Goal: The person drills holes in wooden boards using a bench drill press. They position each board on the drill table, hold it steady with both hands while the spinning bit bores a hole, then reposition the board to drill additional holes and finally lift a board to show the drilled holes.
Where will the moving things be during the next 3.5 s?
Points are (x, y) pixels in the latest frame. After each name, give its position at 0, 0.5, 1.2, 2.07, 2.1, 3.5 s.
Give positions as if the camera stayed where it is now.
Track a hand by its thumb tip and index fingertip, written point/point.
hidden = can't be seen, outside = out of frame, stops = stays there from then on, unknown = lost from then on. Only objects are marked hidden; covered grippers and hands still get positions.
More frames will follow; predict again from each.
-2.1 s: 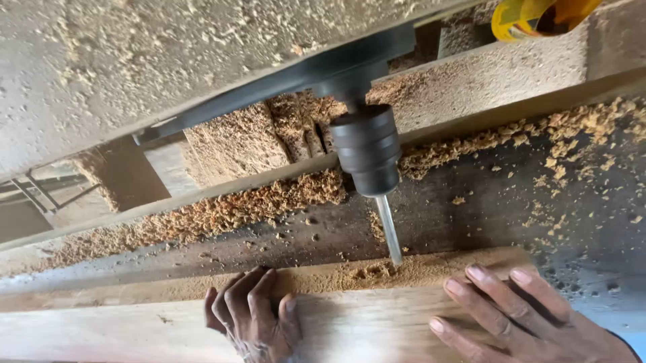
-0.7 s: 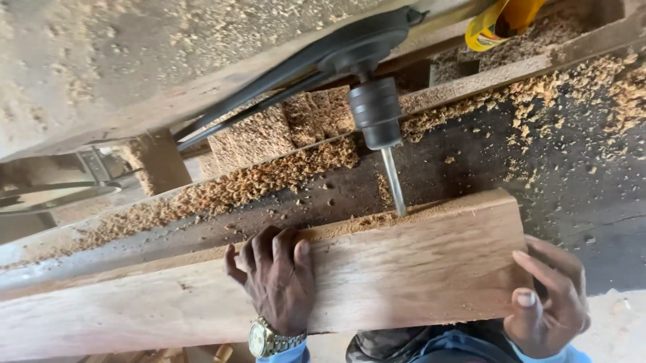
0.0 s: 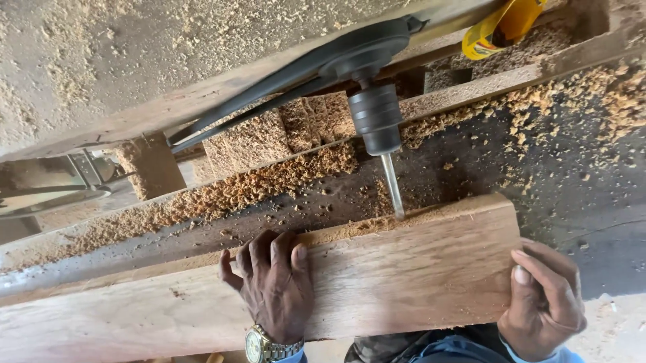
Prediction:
left hand: (296, 242)/(290, 231) (298, 236)/(290, 229) (295, 234)/(289, 228) (292, 230)/(283, 222) (292, 231)/(282, 222) (292, 233)/(271, 222)
right hand: (522, 266)/(520, 256) (526, 257)/(521, 253) (527, 256)/(525, 246) (527, 242)/(524, 237) (527, 241)/(524, 236) (535, 233)/(531, 230)

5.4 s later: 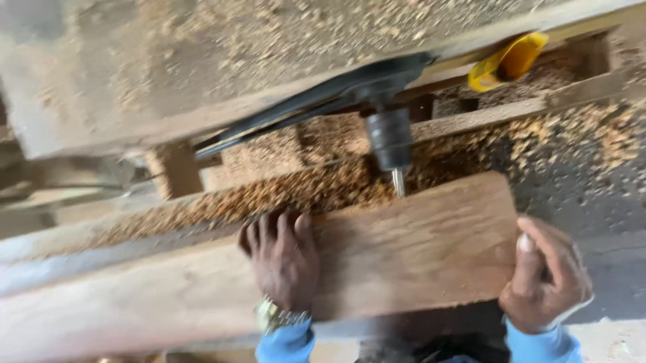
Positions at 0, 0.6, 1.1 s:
long wooden board: (283, 274) (264, 297) (277, 284)
left hand: (302, 220)/(287, 215) (311, 285)/(289, 275) (306, 299)/(290, 289)

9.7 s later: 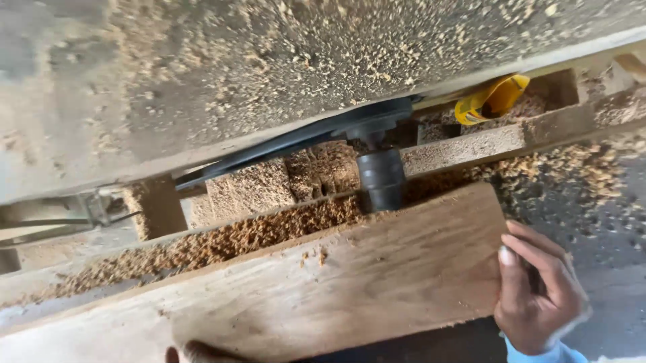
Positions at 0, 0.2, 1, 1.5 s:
long wooden board: (273, 300) (255, 332) (265, 344) outside
right hand: (510, 246)/(510, 241) (508, 260)/(517, 240) (532, 264)/(536, 254) (501, 239)/(499, 217)

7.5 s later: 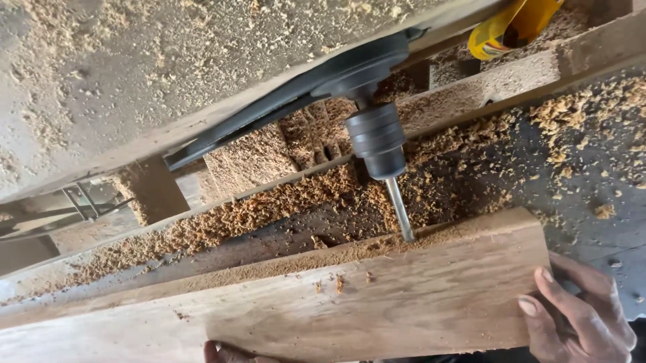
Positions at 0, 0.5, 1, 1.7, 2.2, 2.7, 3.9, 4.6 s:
long wooden board: (298, 318) (289, 307) (301, 318) (313, 306) (316, 298) (291, 303) (303, 300) (297, 298)
right hand: (523, 292)/(540, 273) (528, 284)/(543, 272) (548, 302)/(558, 280) (544, 321)/(552, 304) (570, 293)/(559, 270) (460, 248)/(465, 203) (480, 290)/(485, 263) (476, 285)/(482, 257)

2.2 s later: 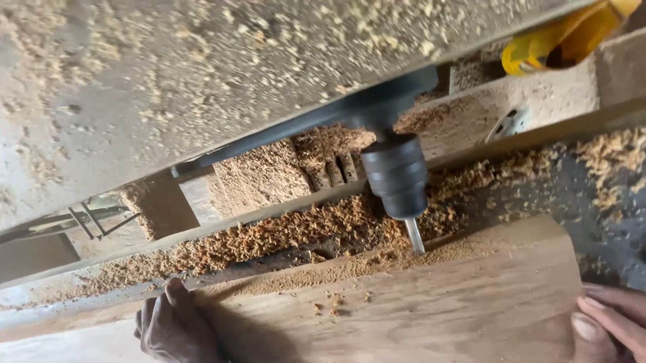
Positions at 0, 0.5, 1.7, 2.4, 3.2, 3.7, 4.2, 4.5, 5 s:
long wooden board: (323, 318) (297, 328) (309, 322) (303, 321) (294, 331) (289, 330) (292, 328) (291, 328) (295, 332)
left hand: (172, 280)/(185, 300) (179, 274)/(186, 281) (363, 349)/(369, 336) (371, 344)/(368, 330) outside/(370, 325) outside/(370, 324) outside/(370, 321) outside/(370, 320) outside/(369, 319)
right hand: (590, 324)/(579, 298) (477, 286)/(486, 240) (496, 326)/(503, 297) (491, 318)/(499, 290) (472, 312)/(484, 269) (472, 310)/(482, 267) (473, 304)/(482, 264) (476, 301)/(482, 264) (486, 304)/(490, 270)

